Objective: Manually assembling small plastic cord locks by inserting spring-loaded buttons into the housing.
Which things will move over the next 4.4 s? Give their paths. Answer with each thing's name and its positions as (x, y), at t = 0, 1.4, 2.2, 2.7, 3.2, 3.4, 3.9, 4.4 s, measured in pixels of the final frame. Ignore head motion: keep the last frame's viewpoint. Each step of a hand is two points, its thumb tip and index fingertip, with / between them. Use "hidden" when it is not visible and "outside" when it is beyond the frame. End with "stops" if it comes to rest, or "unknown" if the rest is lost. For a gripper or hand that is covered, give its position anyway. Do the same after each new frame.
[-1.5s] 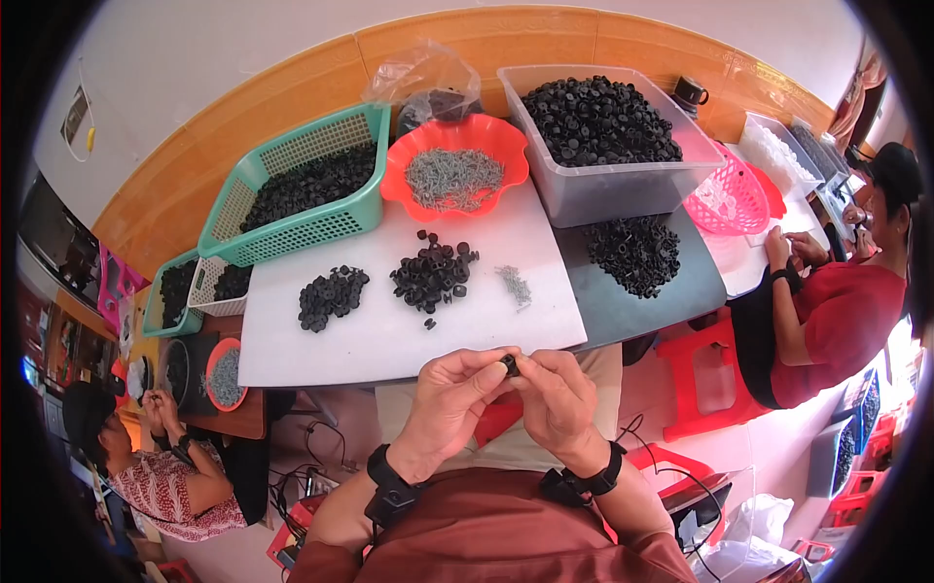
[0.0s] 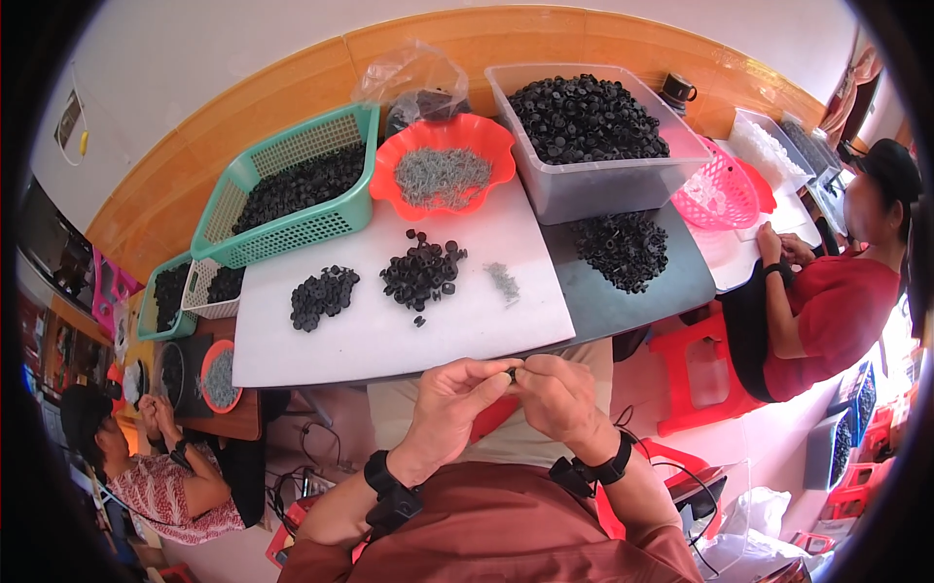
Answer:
black plastic cord lock: (512, 375) (468, 371) (283, 190) hidden hidden hidden hidden hidden
left hand: (499, 381)/(510, 369) (462, 379)/(467, 362) (290, 198)/(283, 184) (410, 332)/(407, 314) (421, 343)/(417, 325) (424, 344)/(419, 324) (424, 334)/(420, 315) (421, 327)/(425, 316)
right hand: (513, 381)/(521, 376) (534, 402)/(538, 385) (565, 407)/(568, 396) (545, 363)/(543, 351) (523, 309)/(509, 293) (525, 305)/(509, 290) (530, 306)/(516, 294) (525, 316)/(510, 306)

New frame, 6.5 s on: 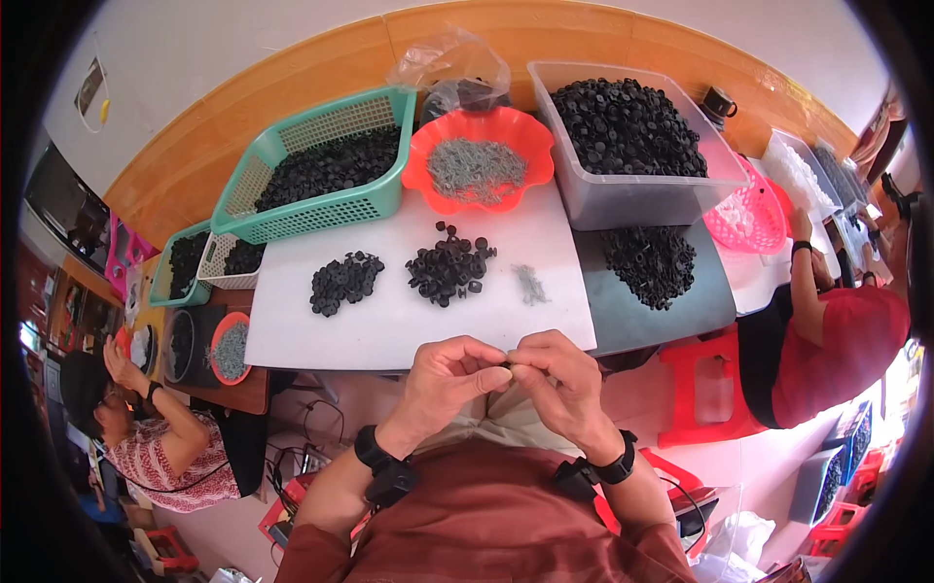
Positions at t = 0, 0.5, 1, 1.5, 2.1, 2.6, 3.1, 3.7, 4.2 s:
black cord lock button: (506, 364) (473, 351) (449, 357) (439, 357) (440, 354) (458, 356) (473, 357) (488, 359) (525, 352)
black cord lock housing: hidden (474, 285) (473, 295) (478, 304) (472, 319) stops
left hand: (503, 373)/(504, 359) (480, 357)/(479, 345) (462, 363)/(460, 350) (454, 363)/(452, 348) (437, 351)/(444, 333) (448, 352)/(463, 334) (459, 350)/(473, 337) (471, 354)/(481, 342) (476, 331)/(468, 313)
right hand: (517, 367)/(515, 356) (500, 309)/(495, 289) (482, 313)/(482, 297) (483, 314)/(487, 299) (463, 368)/(456, 344) (472, 362)/(470, 344) (480, 365)/(479, 343) (487, 364)/(497, 346) (517, 359)/(532, 340)

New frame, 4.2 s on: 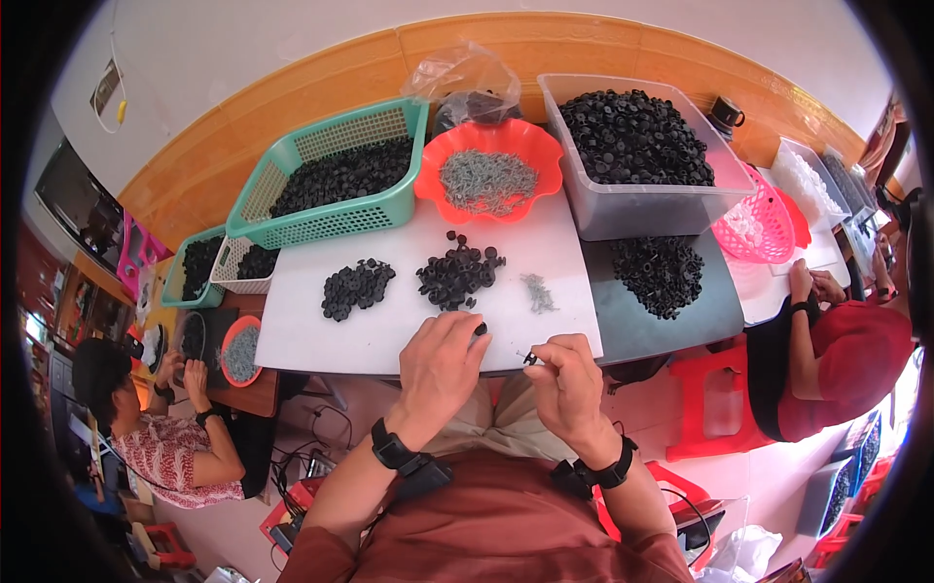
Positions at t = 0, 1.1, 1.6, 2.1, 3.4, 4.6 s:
black cord lock button: (530, 359) (538, 364) (532, 364) (513, 364) (492, 363) (503, 370)
black cord lock housing: (480, 328) hidden (489, 349) (477, 346) (484, 356) (499, 365)
small metal spring: (521, 354) (528, 361) (522, 361) (503, 361) hidden hidden
left hand: (483, 339)/(477, 321) (483, 352)/(487, 340) (487, 359)/(491, 342) (464, 349)/(475, 335) (470, 361)/(481, 346) (485, 373)/(496, 358)
right hand: (524, 367)/(538, 348) (529, 373)/(543, 356) (524, 373)/(538, 356) (505, 373)/(518, 354) (487, 373)/(494, 352) (508, 375)/(508, 356)

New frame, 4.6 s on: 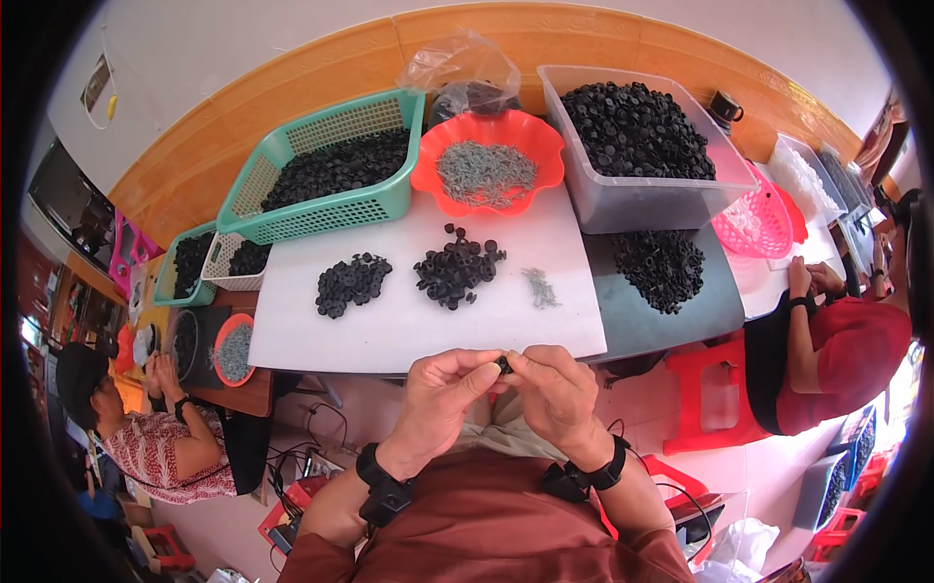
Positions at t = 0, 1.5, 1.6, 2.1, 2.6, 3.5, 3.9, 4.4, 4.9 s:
left hand: (488, 372)/(499, 355) (498, 398)/(499, 376) (502, 401)/(503, 379) (436, 309)/(432, 298) (320, 229)/(313, 210) (427, 321)/(422, 302) (468, 317)/(469, 297) (468, 309)/(469, 299) (479, 330)/(480, 323)
right hand: (510, 373)/(512, 354) (506, 407)/(505, 385) (508, 409)/(508, 388) (557, 405)/(568, 378) (556, 395)/(558, 383) (525, 385)/(523, 373) (519, 379)/(515, 367) (542, 370)/(540, 357) (567, 308)/(563, 289)

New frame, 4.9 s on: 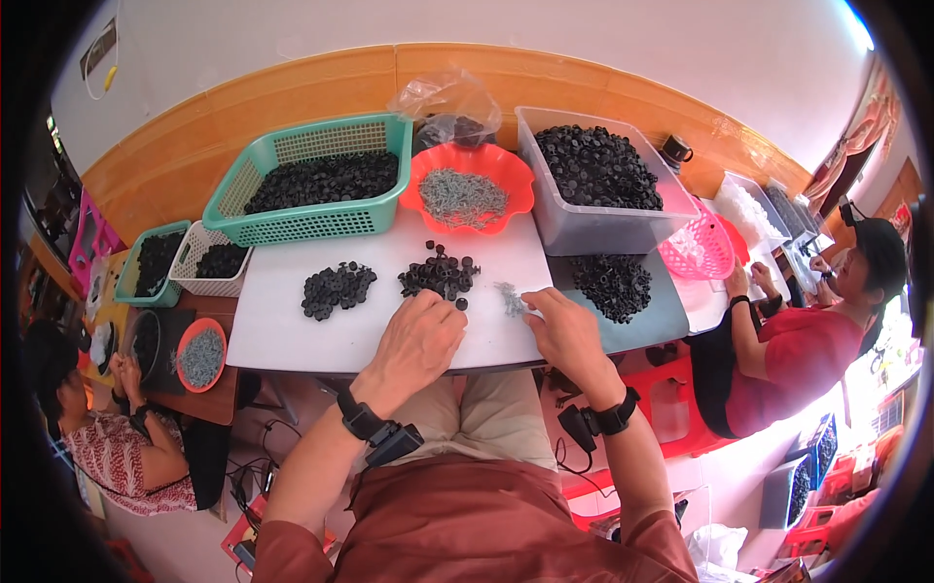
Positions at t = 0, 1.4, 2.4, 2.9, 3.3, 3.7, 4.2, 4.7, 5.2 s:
black cord lock button: hidden (471, 351) (474, 362) (479, 365) (483, 366) (481, 367) (446, 351) (432, 348) (431, 347)
black cord lock housing: (461, 303) (461, 303) (461, 303) (461, 303) (461, 303) (461, 303) (460, 303) (458, 317) (453, 323)
left hand: (456, 334)/(457, 327) (461, 355)/(469, 343) (460, 362)/(473, 352) (464, 366)/(476, 357) (471, 365)/(476, 363) (467, 362)/(474, 358) (433, 348)/(443, 340) (420, 346)/(428, 336) (414, 344)/(428, 331)
right hand: (533, 316)/(529, 300) (484, 354)/(481, 343) (486, 365)/(481, 353) (489, 370)/(488, 359) (488, 377)/(486, 357) (481, 378)/(485, 352) (464, 318)/(466, 303) (463, 324)/(464, 312) (446, 360)/(445, 338)

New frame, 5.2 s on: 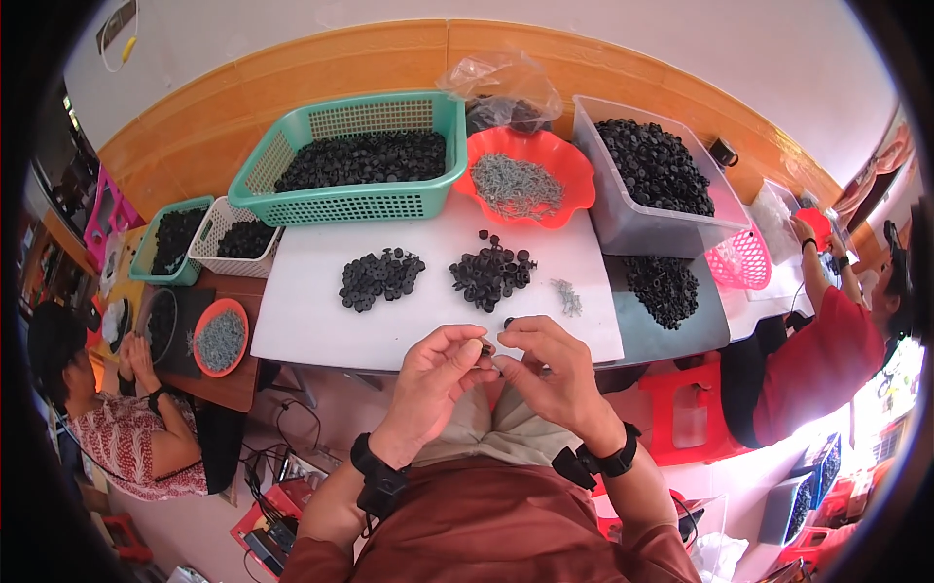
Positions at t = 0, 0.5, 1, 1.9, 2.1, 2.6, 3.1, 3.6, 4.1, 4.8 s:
black cord lock button: (486, 348) (495, 350) (508, 354) (567, 352) (571, 353) (578, 355) (564, 352) (544, 347) (534, 345) (531, 351)
black cord lock housing: (509, 322) (509, 322) (509, 322) (512, 331) (513, 334) (516, 339) (518, 335) (519, 337) (520, 339) (527, 344)
small metal spring: hidden hidden hidden (558, 348) (563, 348) (570, 350) (556, 347) (535, 343) hidden hidden
left hand: (469, 344)/(483, 330) (476, 347)/(487, 338) (491, 354)/(499, 344) (512, 334)/(509, 322) (519, 344)/(522, 335) (516, 346)/(520, 335) (508, 340)/(514, 326) unknown
right hand: (501, 363)/(503, 340) (499, 364)/(501, 345) (507, 364)/(514, 346) (561, 360)/(574, 342) (565, 361)/(579, 343) (572, 363)/(586, 346) (559, 360)/(572, 343) (540, 359)/(552, 337) (529, 357)/(541, 335) (529, 362)/(541, 341)

